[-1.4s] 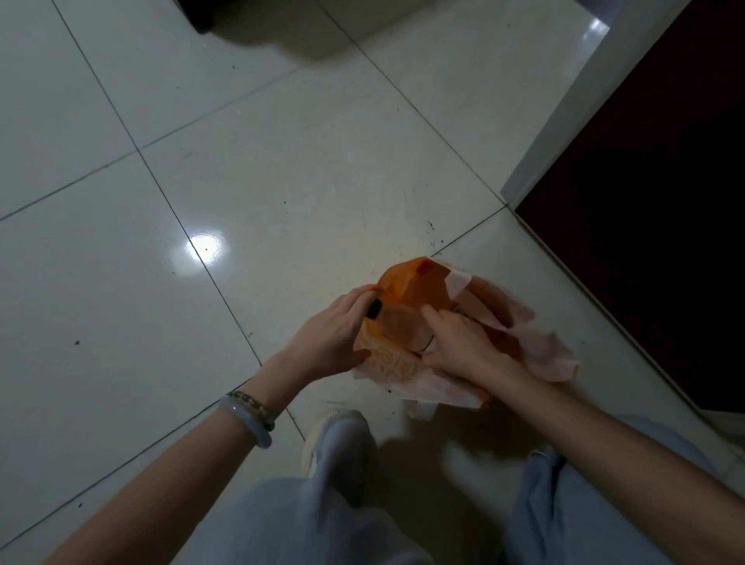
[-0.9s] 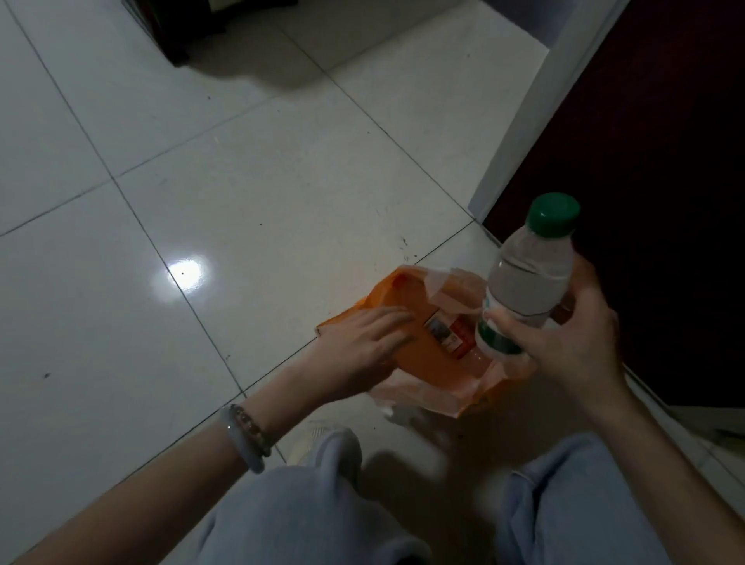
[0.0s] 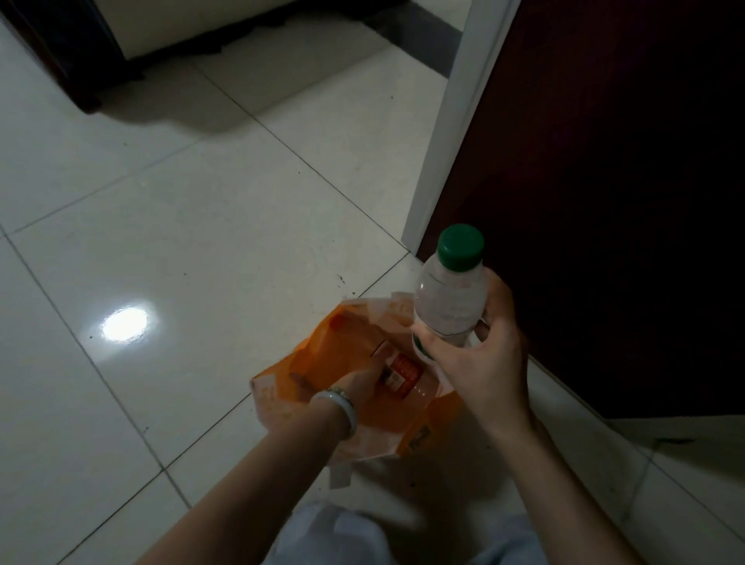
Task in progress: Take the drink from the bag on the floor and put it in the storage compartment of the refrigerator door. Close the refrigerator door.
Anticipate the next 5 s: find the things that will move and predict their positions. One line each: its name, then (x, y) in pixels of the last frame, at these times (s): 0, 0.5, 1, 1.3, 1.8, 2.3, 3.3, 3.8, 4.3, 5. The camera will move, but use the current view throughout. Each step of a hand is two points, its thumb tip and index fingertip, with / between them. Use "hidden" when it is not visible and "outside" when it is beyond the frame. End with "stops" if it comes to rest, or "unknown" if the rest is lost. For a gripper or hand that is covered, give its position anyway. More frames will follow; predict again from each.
green-capped water bottle: (448, 297) (449, 301) (432, 303) (480, 296) hidden hidden hidden hidden hidden hidden
red-capped water bottle: (390, 363) (379, 363) (363, 327) (388, 246) hidden hidden hidden hidden hidden hidden
left hand: (396, 334)/(384, 339) (399, 370)/(383, 363) (404, 365)/(362, 286) unknown
right hand: (414, 330)/(463, 267) (420, 333)/(468, 270) (417, 330)/(474, 253) unknown

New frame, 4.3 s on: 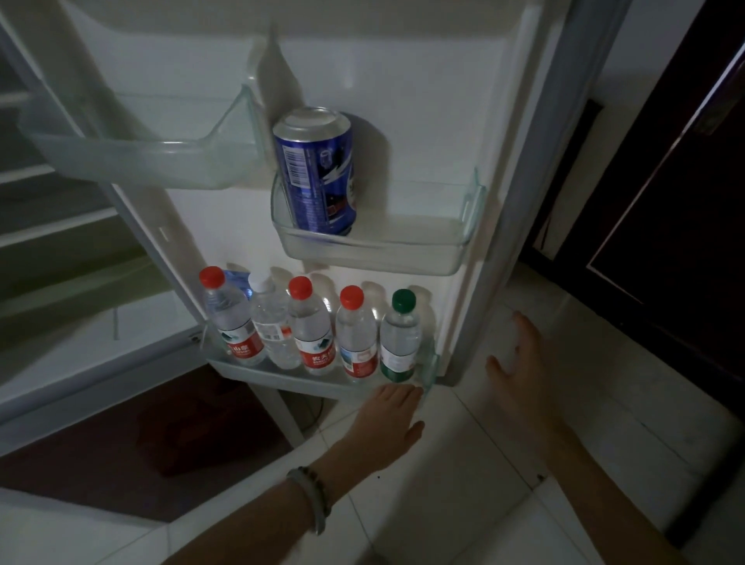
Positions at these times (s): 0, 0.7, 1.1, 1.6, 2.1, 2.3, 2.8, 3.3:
upper refrigerator door: (314, 175) (296, 254) (244, 403) hidden outside outside outside outside
left hand: (424, 420)/(420, 385) (368, 499)/(377, 452) outside/(253, 555) outside outside outside outside outside
right hand: (490, 360)/(514, 312) (463, 451)/(496, 391) outside/(451, 525) outside outside outside outside outside

